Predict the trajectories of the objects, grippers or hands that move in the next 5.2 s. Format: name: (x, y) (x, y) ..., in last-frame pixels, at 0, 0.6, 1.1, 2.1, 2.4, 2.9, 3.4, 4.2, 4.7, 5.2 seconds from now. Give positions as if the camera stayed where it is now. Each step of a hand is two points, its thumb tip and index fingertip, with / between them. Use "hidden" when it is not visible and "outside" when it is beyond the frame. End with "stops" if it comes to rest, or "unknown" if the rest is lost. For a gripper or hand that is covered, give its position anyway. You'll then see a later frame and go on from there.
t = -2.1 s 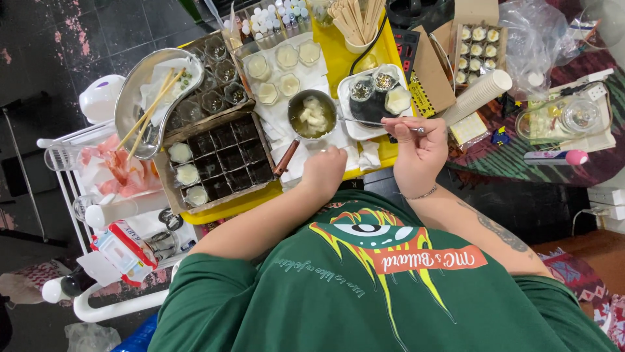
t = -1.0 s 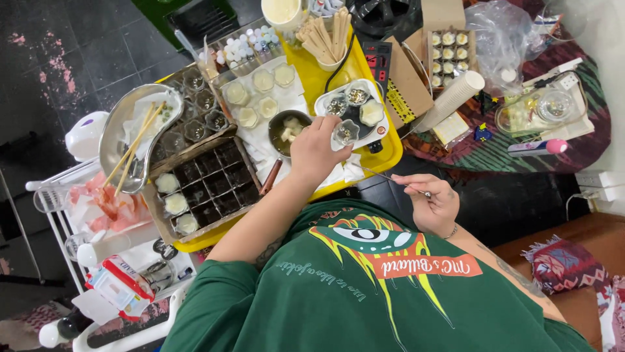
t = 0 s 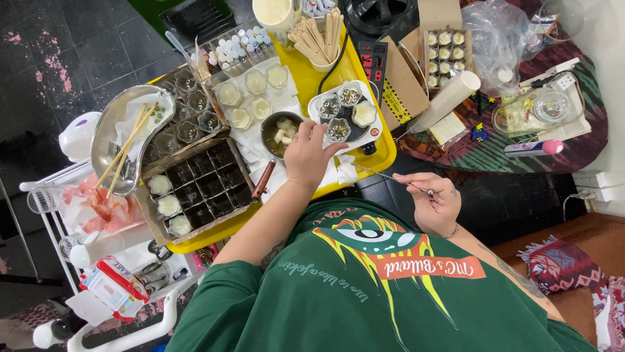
thin metal stirring tool: (392, 178) (392, 177) (390, 178) (395, 176) (396, 172) (390, 168) (391, 169) (353, 179) (328, 187) (318, 187)
small flower-shaped glass cup: (364, 113) (364, 113) hidden hidden (367, 137) hidden hidden (315, 176) (310, 177) (305, 178)
left hand: (346, 145)/(325, 125) (352, 147)/(320, 130) (362, 125)/(367, 105) (368, 122)/(369, 110) (352, 147)/(367, 127) (324, 185)/(323, 182) (323, 192)/(326, 187) (323, 188)/(302, 171) (320, 186)/(305, 170) (314, 189)/(305, 168)
right hand: (409, 187)/(417, 185) (410, 186)/(418, 183) (408, 186)/(416, 183) (412, 183)/(422, 182) (414, 180)/(424, 180) (411, 175)/(422, 174) (411, 174)/(422, 174) (372, 178)/(380, 177) (337, 187)/(339, 185) (330, 187)/(333, 187)

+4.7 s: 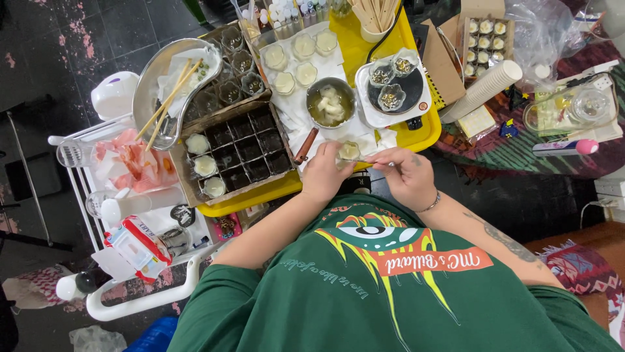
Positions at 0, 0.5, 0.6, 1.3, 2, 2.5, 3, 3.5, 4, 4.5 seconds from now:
thin metal stirring tool: (369, 162) (360, 161) (357, 162) (355, 161) (376, 148) (386, 146) (393, 139) (407, 129) (395, 98) (368, 87)
small flower-shaped glass cup: (348, 153) (345, 153) (344, 153) (344, 153) (353, 145) (359, 147) (362, 150) (362, 148) (337, 124) (325, 104)
left hand: (353, 164)/(340, 146) (348, 167)/(341, 144) (350, 165)/(337, 142) (350, 163)/(338, 142) (360, 156)/(347, 136) (368, 157)/(352, 138) (371, 158)/(357, 141) (370, 154)/(351, 140) (349, 129)/(328, 112) (325, 123)/(310, 106)
right hand: (378, 163)/(382, 161) (372, 163)/(376, 162) (370, 163)/(372, 163) (364, 162)/(368, 162) (389, 144)/(395, 143) (397, 141)/(400, 139) (406, 131)/(410, 129) (428, 119)/(434, 113) (423, 84)/(436, 78) (390, 75)/(397, 76)

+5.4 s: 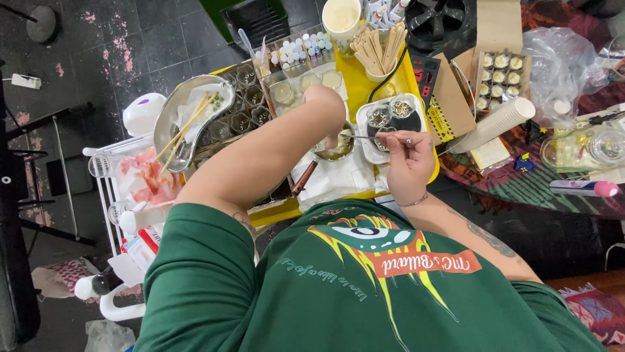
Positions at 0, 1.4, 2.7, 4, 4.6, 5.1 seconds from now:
thin metal stirring tool: (373, 138) (362, 147) (399, 148) (387, 179) (386, 180) (393, 168)
small flower-shaped glass cup: (337, 137) (326, 140) (339, 180) (410, 127) (408, 125) (414, 128)
left hand: (323, 149)/(320, 128) (325, 158)/(313, 135) (347, 192)/(332, 172) (410, 147)/(417, 121) (400, 140)/(412, 116) (352, 132)/(347, 104)
right hand: (390, 138)/(399, 139) (380, 149)/(386, 148) (406, 149)/(415, 148) (406, 189)/(410, 187) (406, 190)/(410, 188) (406, 174)/(413, 173)

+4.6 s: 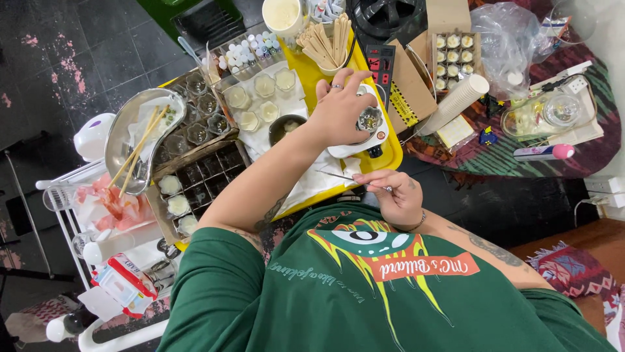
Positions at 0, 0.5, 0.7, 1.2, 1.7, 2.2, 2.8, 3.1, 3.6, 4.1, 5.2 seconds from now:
thin metal stirring tool: (352, 179) (355, 166) (329, 152) (309, 161) (307, 153) (307, 150) (301, 174) (303, 159) (305, 158) (304, 155) (307, 151)
left hand: (363, 136)/(371, 111) (309, 135)/(299, 108) (268, 164)/(254, 150) (263, 181)/(252, 168) (261, 181)/(252, 169) (260, 183)/(251, 172) (310, 168)/(311, 133) (316, 155)/(307, 133) (315, 154)/(306, 132) (315, 155)/(305, 133) (316, 152)/(308, 128)
right hand: (372, 186)/(376, 183) (370, 170)/(375, 169) (342, 159)/(344, 160) (315, 170)/(318, 167) (319, 163)/(318, 162) (326, 160)/(315, 157) (307, 182)/(299, 176) (371, 168)/(385, 166) (382, 160)/(401, 156) stops

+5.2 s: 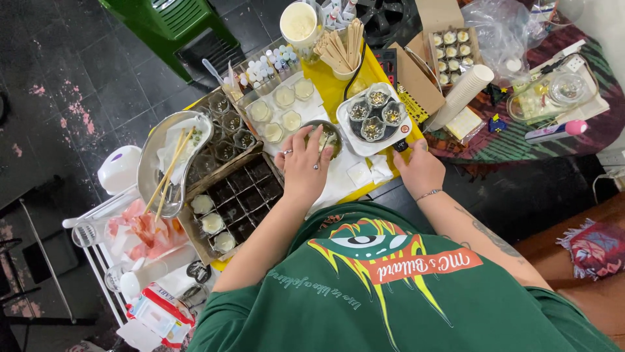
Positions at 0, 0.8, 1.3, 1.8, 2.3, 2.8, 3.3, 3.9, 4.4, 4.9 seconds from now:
thin metal stirring tool: (320, 153) (337, 125) (341, 113) (336, 119) (390, 69) (386, 79) (379, 92) (385, 81) stops
left hand: (329, 152)/(319, 130) (338, 136)/(335, 109) (306, 168)/(283, 145) (300, 169)/(285, 154) (329, 141)/(315, 120) (356, 122)/(346, 100) stops
right hand: (394, 154)/(411, 148) (327, 131)/(330, 120) (344, 106)/(343, 105) (341, 110)/(339, 111) (402, 52)/(399, 56) (393, 78)/(384, 78) (396, 88)/(380, 91) (397, 79)/(383, 82) (399, 76)/(382, 79) (393, 75)/(382, 78)

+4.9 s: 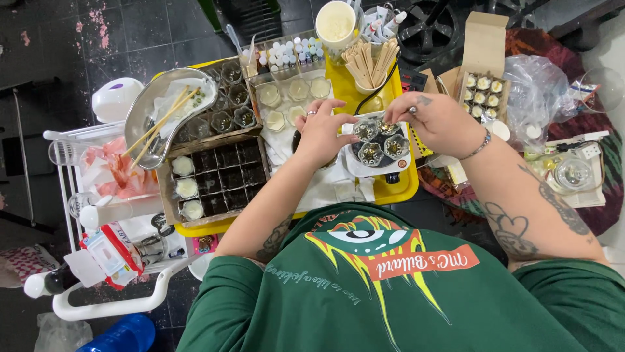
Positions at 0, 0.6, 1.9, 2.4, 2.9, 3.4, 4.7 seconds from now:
thin metal stirring tool: (394, 117) (393, 117) (388, 121) (390, 108) (384, 104) (391, 110) (393, 110)
right hand: (404, 116)/(393, 116) (407, 115)/(392, 116) (395, 123)/(384, 121) (398, 104)/(391, 103) (395, 99)/(383, 99) (397, 112)/(388, 114) (401, 106)/(390, 107)

